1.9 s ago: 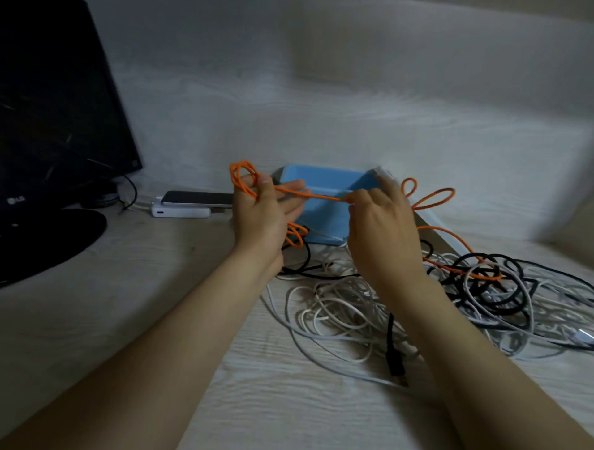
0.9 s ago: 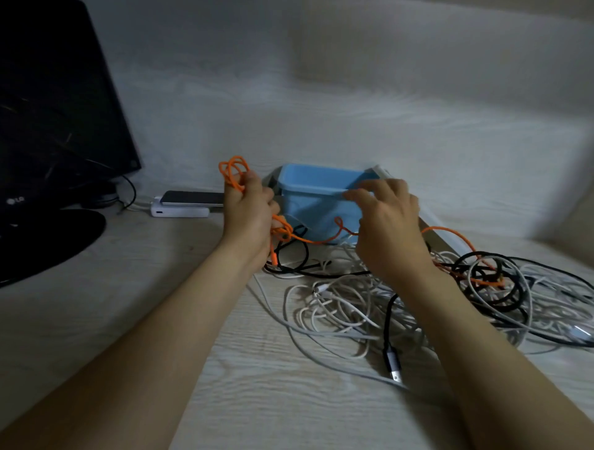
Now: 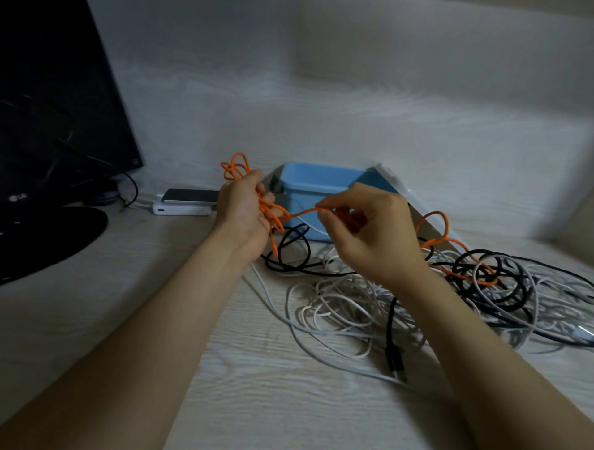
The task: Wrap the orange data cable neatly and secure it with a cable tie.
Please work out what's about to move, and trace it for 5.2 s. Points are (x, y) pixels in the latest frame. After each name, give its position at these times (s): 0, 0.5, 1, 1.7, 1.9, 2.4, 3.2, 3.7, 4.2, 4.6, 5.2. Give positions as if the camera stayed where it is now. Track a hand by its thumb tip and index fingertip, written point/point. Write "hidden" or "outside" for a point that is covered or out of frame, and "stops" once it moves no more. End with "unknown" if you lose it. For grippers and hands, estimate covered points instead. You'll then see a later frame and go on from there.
orange data cable: (260, 199) (242, 193) (253, 196) (304, 228) (299, 241) (289, 216) (276, 198) (294, 203) (294, 205) (310, 205) (268, 195)
left hand: (264, 177)/(259, 181) (229, 168)/(230, 169) (255, 174)/(257, 176) (332, 254)/(341, 237) (326, 254)/(348, 239) (315, 205)/(338, 221) (269, 157)/(302, 173) (291, 167)/(326, 183) (288, 169)/(322, 189) (321, 187)/(340, 186) (255, 164)/(270, 170)
right hand: (326, 211)/(320, 208) (350, 230)/(349, 230) (333, 204)/(326, 211) (333, 204)/(320, 173) (331, 201)/(326, 189) (344, 194)/(340, 196) (356, 193)/(345, 192) (336, 229)/(329, 214) (351, 185)/(336, 206) (346, 206)/(341, 214) (311, 226)/(313, 236)

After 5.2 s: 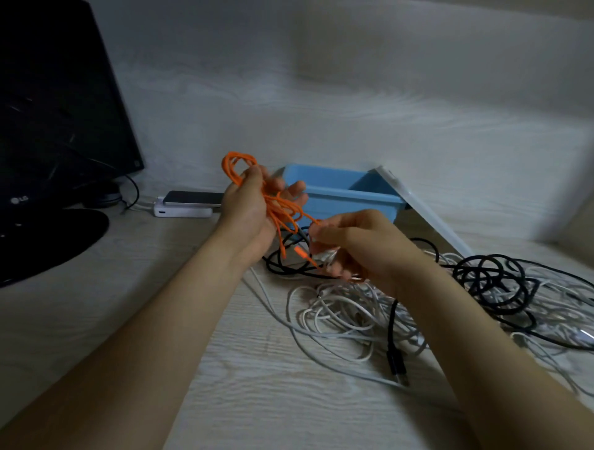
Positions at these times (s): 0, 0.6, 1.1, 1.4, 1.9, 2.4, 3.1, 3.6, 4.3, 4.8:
orange data cable: (269, 198) (274, 195) (279, 160) (254, 130) (199, 199) (194, 265) (182, 273) (152, 246) (187, 303) (180, 430)
left hand: (256, 166)/(271, 173) (265, 168)/(280, 175) (259, 132)/(278, 138) (235, 88)/(257, 99) (199, 125)/(217, 143) (215, 200)/(234, 235) (186, 185)/(206, 214) (147, 168)/(180, 195) (242, 221)/(231, 290) outside/(287, 434)
right hand: (313, 228)/(314, 238) (334, 213)/(337, 210) (380, 137)/(378, 112) (380, 53)/(390, 3) (243, 360)/(224, 404) (267, 344)/(271, 318) outside (264, 428)/(218, 439) (219, 404)/(223, 411) (324, 376)/(266, 295)

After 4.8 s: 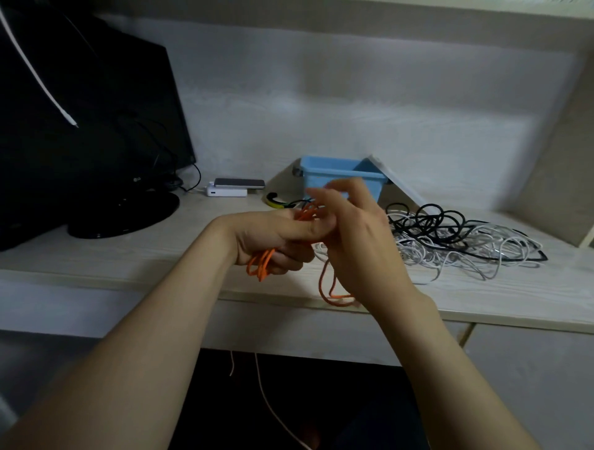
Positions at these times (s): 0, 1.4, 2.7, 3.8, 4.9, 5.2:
orange data cable: (281, 241) (310, 208) (283, 193) (267, 196) (293, 193) (276, 182)
left hand: (342, 228)/(321, 246) (341, 211)/(331, 208) (300, 167)/(297, 180) (273, 180)/(276, 189) (315, 160)/(324, 182) (263, 144)/(278, 156)
right hand: (334, 231)/(310, 194) (347, 202)/(332, 223) (353, 180)/(318, 210) (373, 217)/(385, 170) (318, 200)/(323, 209) (329, 202)/(338, 219)

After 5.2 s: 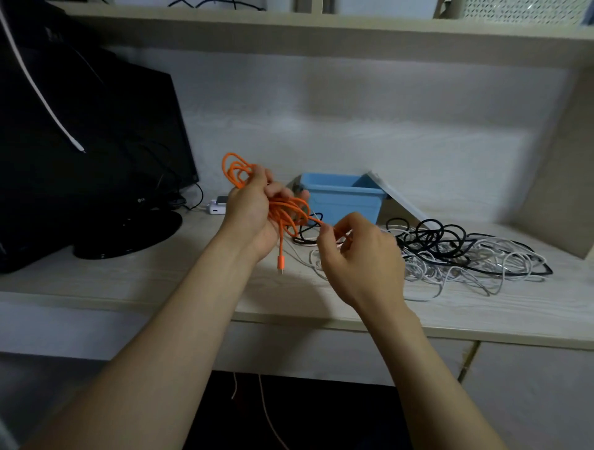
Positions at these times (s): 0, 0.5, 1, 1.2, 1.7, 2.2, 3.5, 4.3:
orange data cable: (274, 202) (255, 214) (251, 220) (253, 224) (272, 228) (283, 252) (323, 257) (330, 245)
left hand: (260, 166)/(275, 177) (241, 191)/(246, 197) (238, 196)/(252, 203) (240, 196)/(256, 207) (261, 200)/(267, 207) (311, 209)/(303, 237) (362, 265)/(349, 273) (327, 248)/(326, 248)
right hand: (326, 221)/(335, 237) (368, 230)/(350, 209) (362, 215)/(349, 200) (375, 192)/(365, 189) (344, 280)/(316, 274) (293, 266)/(304, 272) (377, 205)/(334, 245) (347, 223)/(345, 233)

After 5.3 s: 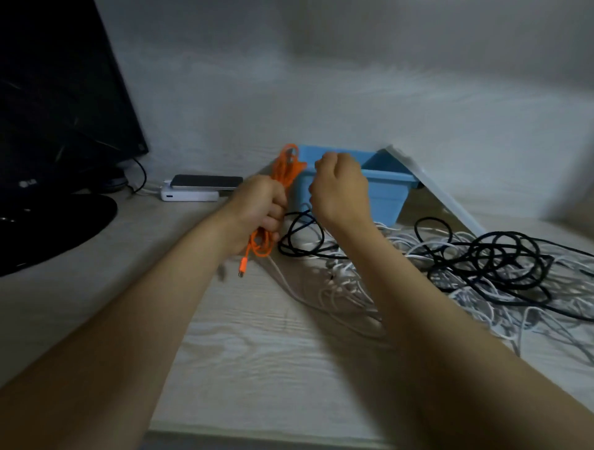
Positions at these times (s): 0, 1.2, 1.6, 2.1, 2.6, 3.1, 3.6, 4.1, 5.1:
orange data cable: (274, 199) (258, 190) (269, 204) (270, 205) (246, 217) (237, 207) (302, 228) (330, 218) (305, 204)
yellow cable tie: hidden (288, 151) (297, 181) (299, 180) (355, 161) (376, 156) (332, 166) (320, 173) (301, 185)
bunch of black cable ties: hidden (273, 155) (287, 188) (290, 187) (270, 202) (268, 222) (260, 212) stops
left hand: (281, 208)/(281, 196) (285, 161)/(292, 175) (298, 185)/(289, 193) (306, 195)/(297, 203) (267, 204)/(269, 207) (246, 192)/(249, 200) (330, 216)/(322, 225) (346, 227)/(343, 238) (298, 197)/(302, 212)
right hand: (324, 161)/(317, 177) (294, 161)/(296, 160) (302, 199)/(299, 201) (303, 199)/(299, 206) (363, 187)/(351, 207) (327, 178)/(324, 185) (301, 164)/(326, 174) (350, 177)/(366, 200) (302, 189)/(305, 211)

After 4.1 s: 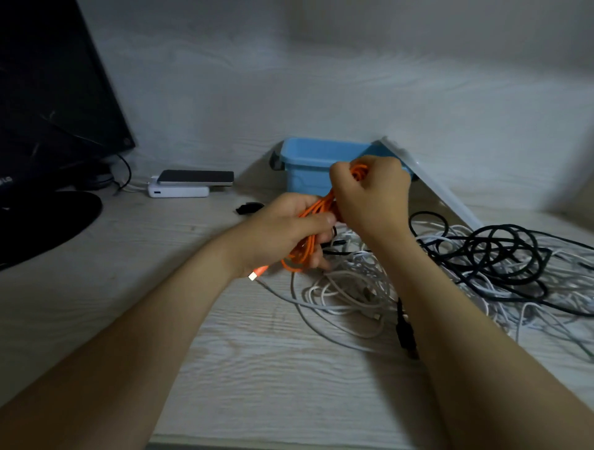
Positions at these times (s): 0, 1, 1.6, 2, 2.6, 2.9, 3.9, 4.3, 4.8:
orange data cable: (320, 213) (294, 198) (289, 187) (304, 199) (310, 214) (310, 211) (294, 217) (302, 220) (302, 229)
yellow cable tie: (308, 166) (288, 179) (283, 192) (294, 198) (318, 176) (316, 171) (299, 202) (298, 205) (295, 222)
left hand: (337, 222)/(333, 234) (286, 192)/(290, 207) (271, 174)/(272, 202) (289, 176)/(291, 216) (306, 200)/(296, 229) (307, 194)/(309, 208) (300, 189)/(303, 196) (301, 194)/(291, 192) (304, 210)/(299, 205)
right hand: (340, 170)/(357, 194) (290, 183)/(294, 206) (301, 217)/(294, 225) (313, 198)/(315, 206) (309, 186)/(321, 162) (312, 180)/(315, 176) (313, 190)/(299, 186) (310, 173)/(307, 206) (309, 203)/(308, 208)

